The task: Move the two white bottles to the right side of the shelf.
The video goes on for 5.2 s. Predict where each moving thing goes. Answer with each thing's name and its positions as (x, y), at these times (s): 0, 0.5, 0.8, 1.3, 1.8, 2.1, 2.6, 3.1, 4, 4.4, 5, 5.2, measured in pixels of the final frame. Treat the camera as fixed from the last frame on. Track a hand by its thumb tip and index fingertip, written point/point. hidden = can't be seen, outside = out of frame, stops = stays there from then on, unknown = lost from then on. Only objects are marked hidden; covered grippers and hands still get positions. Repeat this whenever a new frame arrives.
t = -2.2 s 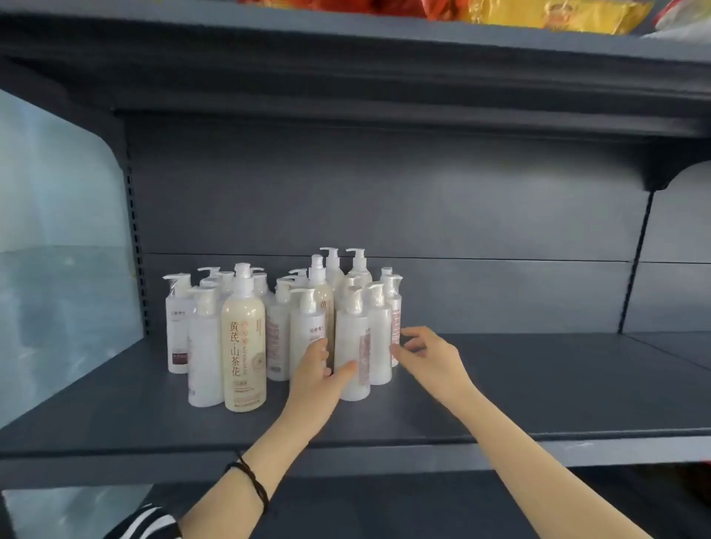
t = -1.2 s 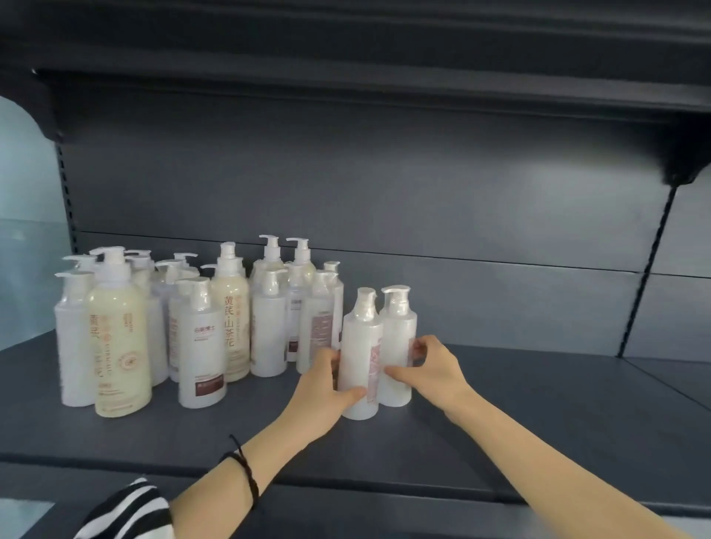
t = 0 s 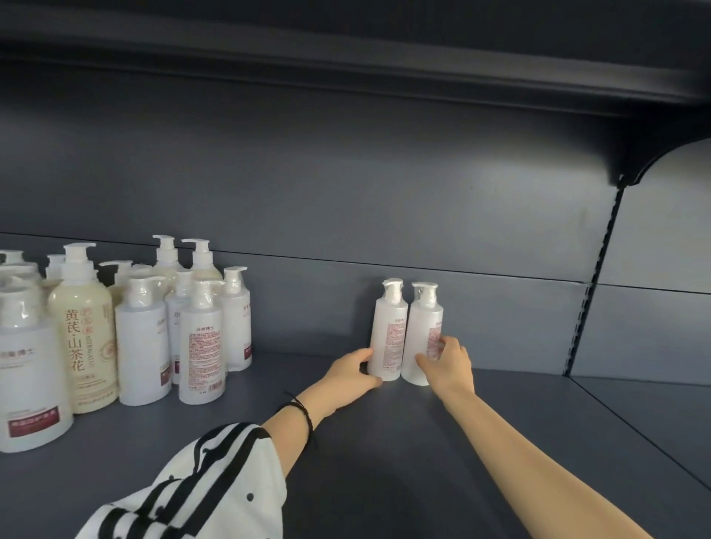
white pump bottle: (201, 347) (201, 347) (201, 347) (208, 343) (322, 361) (391, 361) (412, 345) stops
white pump bottle: (234, 322) (234, 322) (234, 322) (246, 321) (371, 355) (446, 361) (454, 353) stops
white pump bottle: (143, 345) (143, 345) (143, 345) (143, 345) (143, 345) (143, 345) (143, 345) (143, 345) (160, 337) (213, 358) (197, 361) (202, 359)
white pump bottle: (177, 326) (177, 326) (177, 326) (177, 326) (177, 326) (177, 326) (177, 326) (177, 326) (195, 332) (243, 332) (240, 338) (246, 342)
left hand: (381, 380)/(378, 345) (235, 363)/(235, 354) (193, 344)/(178, 306) (216, 334)/(198, 298) (328, 362)/(320, 338) (396, 359)/(381, 339) (381, 362)/(368, 351) (197, 376)/(190, 357) (171, 338)/(130, 299) (231, 356)/(200, 315) (211, 359)/(185, 320) (217, 359)/(193, 322)
right hand: (419, 356)/(438, 340) (303, 372)/(310, 356) (237, 349)/(248, 326) (233, 334)/(244, 318) (361, 361)/(383, 343) (437, 368)/(458, 351) (449, 352)/(457, 334) (279, 386)/(280, 351) (190, 341)/(206, 325) (243, 348)/(256, 324) (233, 353)/(247, 337) (245, 359)/(255, 342)

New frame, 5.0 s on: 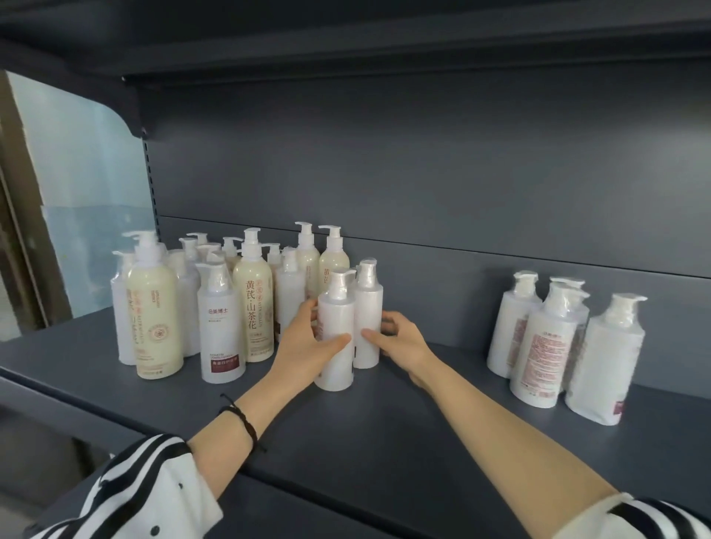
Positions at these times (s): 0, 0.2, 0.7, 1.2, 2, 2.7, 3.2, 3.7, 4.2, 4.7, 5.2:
white pump bottle: (336, 333) (339, 332) (478, 365) (516, 356) (524, 355) stops
white pump bottle: (367, 317) (372, 322) (535, 376) (588, 371) stops
white pump bottle: (222, 326) (222, 326) (222, 326) (222, 326) (222, 326) (227, 325) (225, 326) (262, 345) (380, 376) (487, 367) (497, 363)
white pump bottle: (290, 295) (290, 295) (290, 295) (290, 295) (290, 295) (290, 295) (292, 304) (315, 336) (443, 386) (584, 396) (576, 387)
left hand: (348, 333)/(327, 297) (352, 334)/(332, 299) (493, 370)/(474, 325) (534, 365)/(500, 324) (286, 372)/(282, 349) (235, 336)/(217, 305) (234, 338)/(216, 304) (264, 367)/(254, 323) (387, 407)/(373, 353) (507, 396)/(480, 351) (517, 394)/(489, 357)
right hand: (361, 330)/(372, 317) (373, 337)/(380, 322) (534, 390)/(553, 371) (586, 390)/(614, 381) (322, 375)/(330, 341) (288, 308)/(311, 293) (282, 308)/(304, 296) (309, 347)/(335, 331) (430, 399)/(464, 380) (563, 408)/(604, 400) (568, 395)/(601, 386)

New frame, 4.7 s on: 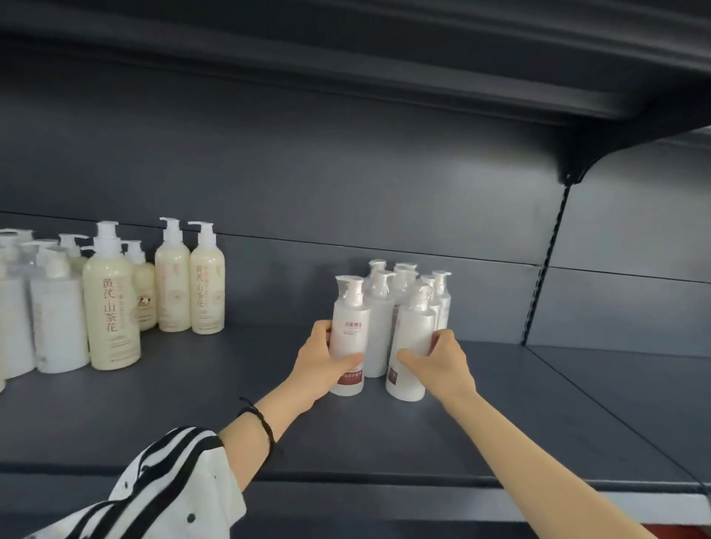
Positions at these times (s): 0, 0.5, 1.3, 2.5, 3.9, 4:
white pump bottle: (349, 337) (358, 333) (357, 323) stops
white pump bottle: outside outside outside outside (190, 371) (237, 366)
white pump bottle: (59, 315) (59, 315) (59, 315) (57, 315) (264, 361) (301, 362)
left hand: (362, 355)/(343, 324) (370, 353)/(350, 329) (124, 401)/(112, 378) outside (199, 389)/(181, 349) (248, 384)/(227, 344)
right hand: (400, 356)/(425, 346) (404, 347)/(424, 338) (200, 388)/(200, 370) (39, 332)/(86, 303) (236, 378)/(275, 349) (275, 380)/(310, 351)

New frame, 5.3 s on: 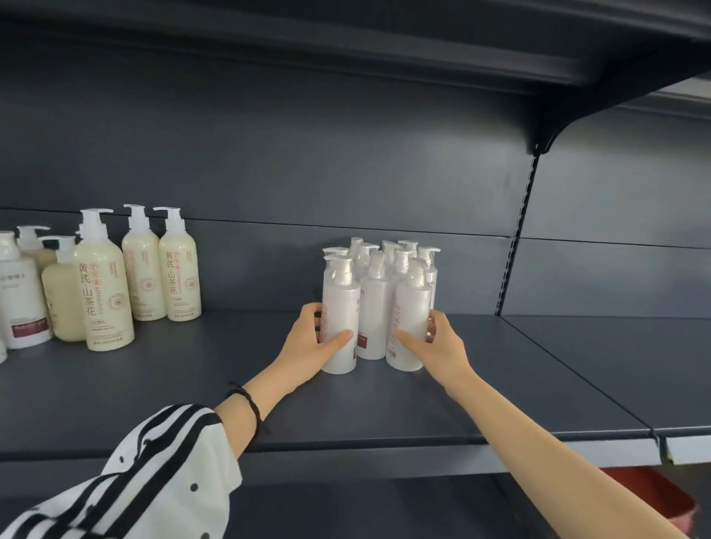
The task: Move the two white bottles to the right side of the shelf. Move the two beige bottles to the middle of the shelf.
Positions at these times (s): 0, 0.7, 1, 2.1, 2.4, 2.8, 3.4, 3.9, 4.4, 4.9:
tall beige pump bottle: (103, 286) (103, 286) (103, 286) (133, 278) (172, 272) (211, 267) (183, 251) stops
tall beige pump bottle: (179, 269) (179, 269) (179, 269) (187, 267) (233, 273) (253, 271) (242, 265) stops
tall beige pump bottle: outside outside outside outside outside outside outside outside outside (25, 305)
left hand: (353, 329)/(329, 304) (176, 363)/(166, 354) (54, 360)/(42, 329) (145, 300)/(117, 259) (184, 293)/(166, 257) (218, 293)/(206, 269) (145, 323)/(144, 320) outside outside (35, 336)/(15, 300)
right hand: (398, 330)/(420, 313) (225, 367)/(231, 347) (130, 359)/(144, 330) (172, 288)/(201, 280) (222, 293)/(252, 283) (246, 291)/(269, 281) (202, 326)/(211, 316) (51, 370)/(70, 350) (65, 349)/(83, 333) (128, 281)/(162, 271)

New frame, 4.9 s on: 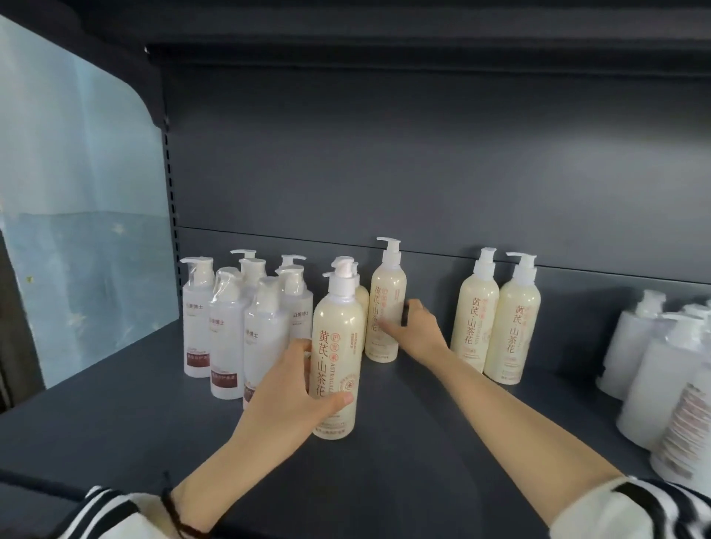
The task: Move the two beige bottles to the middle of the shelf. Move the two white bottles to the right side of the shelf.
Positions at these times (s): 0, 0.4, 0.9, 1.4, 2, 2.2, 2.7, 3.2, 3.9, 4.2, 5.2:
tall beige pump bottle: (337, 353) (368, 347) (437, 329) (447, 323) stops
tall beige pump bottle: (386, 304) (408, 314) (492, 335) stops
white pump bottle: (227, 336) (227, 336) (227, 336) (227, 336) (227, 336) (227, 336) (224, 338) (297, 399) (682, 483) (701, 454) (681, 400)
white pump bottle: (264, 342) (264, 342) (264, 342) (264, 342) (264, 342) (264, 342) (272, 346) (367, 392) outside outside outside
left hand: (352, 391)/(326, 346) (383, 384)/(359, 339) (447, 363)/(420, 322) (433, 368)/(431, 349) (199, 394)/(202, 380) (189, 387)/(184, 345) (239, 370)/(231, 336) (302, 443)/(302, 379) outside/(646, 461) outside/(669, 446) (528, 469)/(493, 442)
right hand: (378, 320)/(400, 309) (393, 330)/(420, 316) (480, 353)/(505, 339) (484, 361)/(506, 363) (295, 402)/(311, 380) (239, 396)/(282, 360) (224, 388)/(273, 351) (327, 446)/(369, 396) outside outside (687, 500)/(663, 476)

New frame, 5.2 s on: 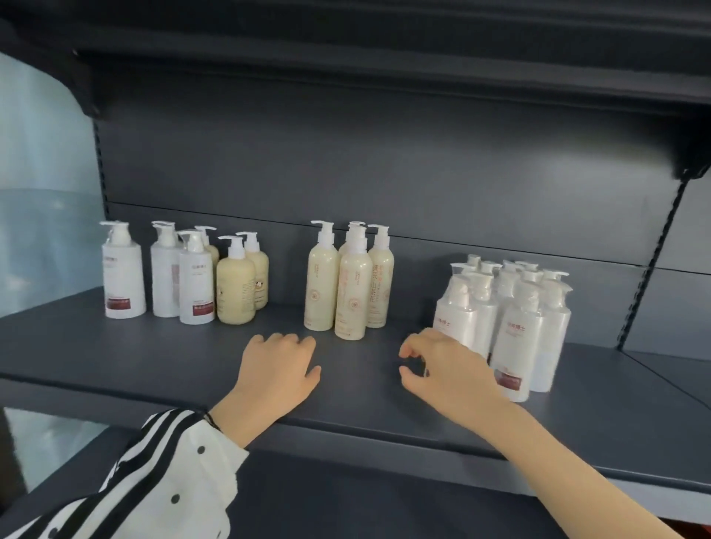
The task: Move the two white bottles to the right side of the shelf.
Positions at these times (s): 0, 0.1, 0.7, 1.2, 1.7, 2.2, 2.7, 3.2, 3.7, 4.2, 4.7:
white pump bottle: (123, 273) (123, 273) (123, 273) (123, 274) (131, 289) (229, 322) (406, 356) (478, 350) (476, 344) stops
white pump bottle: (196, 281) (196, 281) (196, 281) (190, 279) (195, 290) (280, 328) (471, 370) (545, 366) (544, 361) (548, 368) (548, 368)
left hand: (324, 355)/(311, 344) (281, 347)/(270, 334) (100, 294)/(83, 262) (126, 292)/(116, 269) (134, 310)/(126, 280) (232, 354)/(232, 306) (422, 401)/(403, 344) (495, 384)/(451, 341) (490, 376)/(451, 341) (396, 355)/(383, 344) (186, 320)/(180, 306)
right hand: (401, 361)/(400, 352) (347, 353)/(345, 333) (174, 308)/(190, 288) (171, 285)/(199, 283) (171, 296)/(200, 285) (247, 331)/(286, 307) (445, 378)/(485, 367) (529, 374)/(566, 364) (529, 370)/(569, 364) (434, 361)/(453, 361) (227, 323)/(241, 306)

